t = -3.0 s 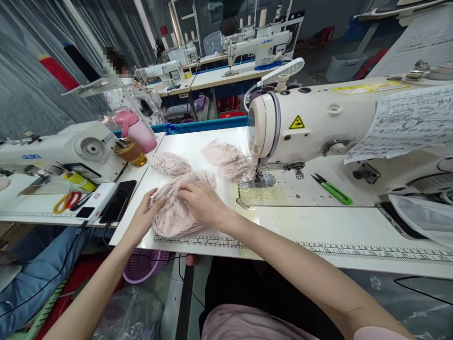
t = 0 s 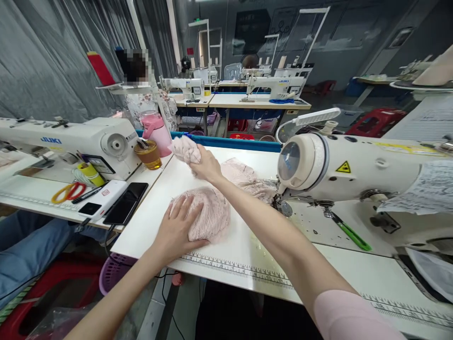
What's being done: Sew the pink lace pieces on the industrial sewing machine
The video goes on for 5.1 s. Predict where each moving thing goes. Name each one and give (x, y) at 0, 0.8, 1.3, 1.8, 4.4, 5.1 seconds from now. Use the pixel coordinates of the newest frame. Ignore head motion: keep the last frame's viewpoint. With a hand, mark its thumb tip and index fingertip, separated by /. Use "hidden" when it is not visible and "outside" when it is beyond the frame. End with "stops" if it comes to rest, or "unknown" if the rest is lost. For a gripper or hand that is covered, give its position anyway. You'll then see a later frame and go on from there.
stack of pink lace pieces: (202, 213) (195, 186) stops
stack of pink lace pieces: (186, 150) (281, 248) (290, 256) (296, 251) (264, 257) (245, 242)
left hand: (206, 239)/(202, 204) (270, 273)/(255, 235) (337, 293)/(297, 252) (307, 287)/(283, 258) (268, 258)/(267, 263) (230, 270)/(236, 255)
right hand: (191, 164)/(196, 145) (306, 262)/(280, 233) (323, 297)/(324, 258) (329, 278)/(318, 279) (272, 230)/(261, 233) (251, 220)/(245, 202)

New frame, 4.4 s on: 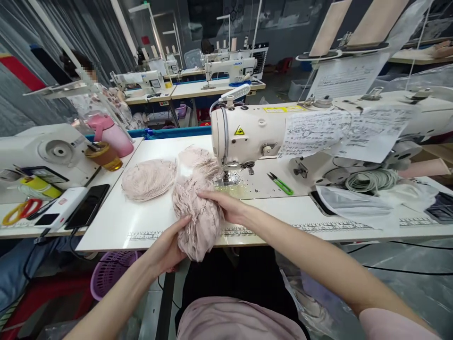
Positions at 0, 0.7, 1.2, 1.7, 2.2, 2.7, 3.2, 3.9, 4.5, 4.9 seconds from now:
stack of pink lace pieces: (197, 216) (187, 210) (194, 206) (193, 204) (198, 206) (190, 210) (195, 221) (193, 230) (196, 231) (179, 208)
left hand: (193, 214)/(200, 220) (169, 232)/(174, 220) (181, 203)/(194, 178) (194, 187)/(197, 175) (190, 208)/(183, 176) (187, 201)/(184, 192) (176, 218)/(185, 215) (185, 226)/(187, 216) (180, 224)/(186, 223) (173, 212)/(169, 199)
right hand: (194, 193)/(193, 199) (187, 191)/(188, 180) (197, 239)/(192, 236) (209, 229)/(205, 222) (206, 225)/(198, 220) (206, 223)/(198, 220) (205, 209)/(194, 183) (201, 213)/(190, 215) (206, 215)/(194, 208) (194, 199)/(186, 190)

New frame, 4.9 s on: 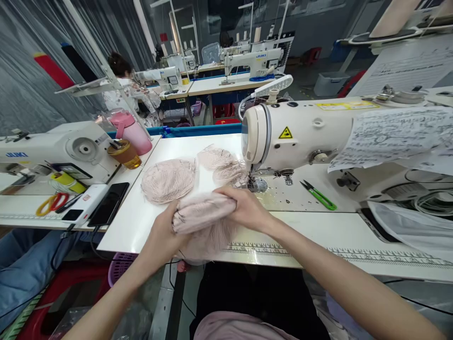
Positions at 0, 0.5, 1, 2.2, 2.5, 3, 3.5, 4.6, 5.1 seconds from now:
stack of pink lace pieces: (204, 219) (160, 167) (164, 174) (165, 182) (165, 183) (166, 184) (177, 183) stops
left hand: (198, 224)/(192, 208) (152, 164)/(150, 156) (142, 161)/(133, 160) (158, 190)/(144, 169) (158, 197)/(147, 168) (151, 191)/(144, 161) (177, 196)/(167, 168) (199, 175)/(194, 173) (185, 167)/(183, 168)
right hand: (220, 209)/(211, 198) (173, 148)/(176, 145) (172, 161)/(178, 145) (161, 172)/(166, 160) (166, 180)/(172, 160) (173, 183)/(182, 162) (194, 165)/(197, 156) (310, 226)/(298, 216) (310, 231)/(298, 221)

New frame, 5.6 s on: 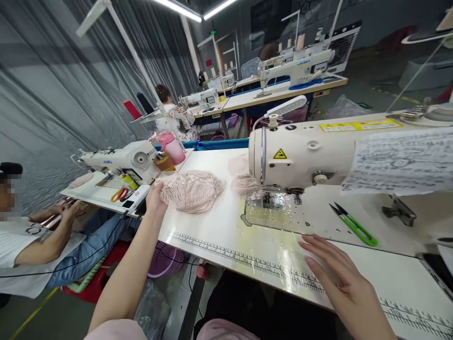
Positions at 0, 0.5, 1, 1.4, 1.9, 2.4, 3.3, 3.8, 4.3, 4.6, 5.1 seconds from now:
single pink lace piece: (168, 192) (179, 209) (245, 253) (257, 251) (264, 233) (264, 229) (263, 228) (263, 227) (263, 227) (264, 227) (263, 215)
left hand: (162, 174)/(165, 175) (183, 196)/(181, 192) (253, 227)/(256, 229) (259, 224)/(256, 228) (270, 217)/(274, 206) (269, 215)/(271, 203) (269, 213)/(271, 200) (269, 213)/(272, 200) (269, 213)/(272, 199) (269, 213)/(273, 198) (265, 221)/(271, 214)
right hand: (309, 262)/(300, 245) (305, 253)/(297, 237) (254, 228)/(252, 222) (271, 226)/(271, 232) (284, 207)/(271, 204) (288, 214)/(271, 203) (287, 212)/(273, 198) (289, 207)/(275, 200) (289, 209)/(272, 199) (287, 207)/(273, 201) (290, 217)/(282, 221)

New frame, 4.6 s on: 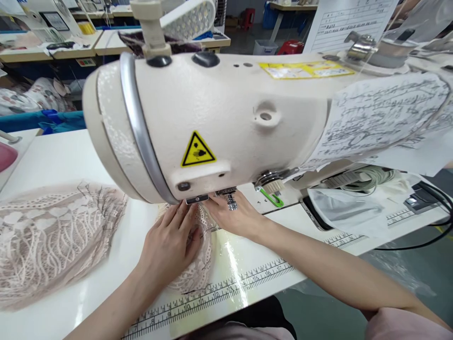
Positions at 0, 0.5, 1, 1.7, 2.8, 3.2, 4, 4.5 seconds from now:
single pink lace piece: (197, 253) (191, 244) (184, 237) (187, 224) (188, 228) (190, 231) (191, 225) (187, 227)
left hand: (198, 227)/(197, 203) (196, 252)/(202, 236) (175, 303)/(189, 290) (196, 243)/(200, 233) (187, 232)/(192, 216) (191, 234)/(196, 210) (190, 230)/(199, 208) (185, 232)/(200, 212)
right hand: (215, 205)/(198, 201) (223, 227)/(216, 237) (225, 239)/(214, 244) (223, 235)/(226, 236) unknown

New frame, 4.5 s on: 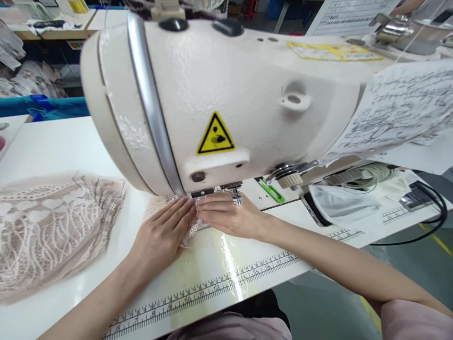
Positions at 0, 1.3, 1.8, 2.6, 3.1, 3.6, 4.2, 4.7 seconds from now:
left hand: (186, 226)/(202, 207) (190, 223)/(192, 201) (189, 220)/(193, 199) (180, 220)/(194, 206) (181, 221)/(192, 202) (185, 220)/(194, 201) (186, 217)/(191, 209) (185, 218)/(192, 201)
right hand: (205, 216)/(199, 218) (207, 205)/(199, 201) unknown

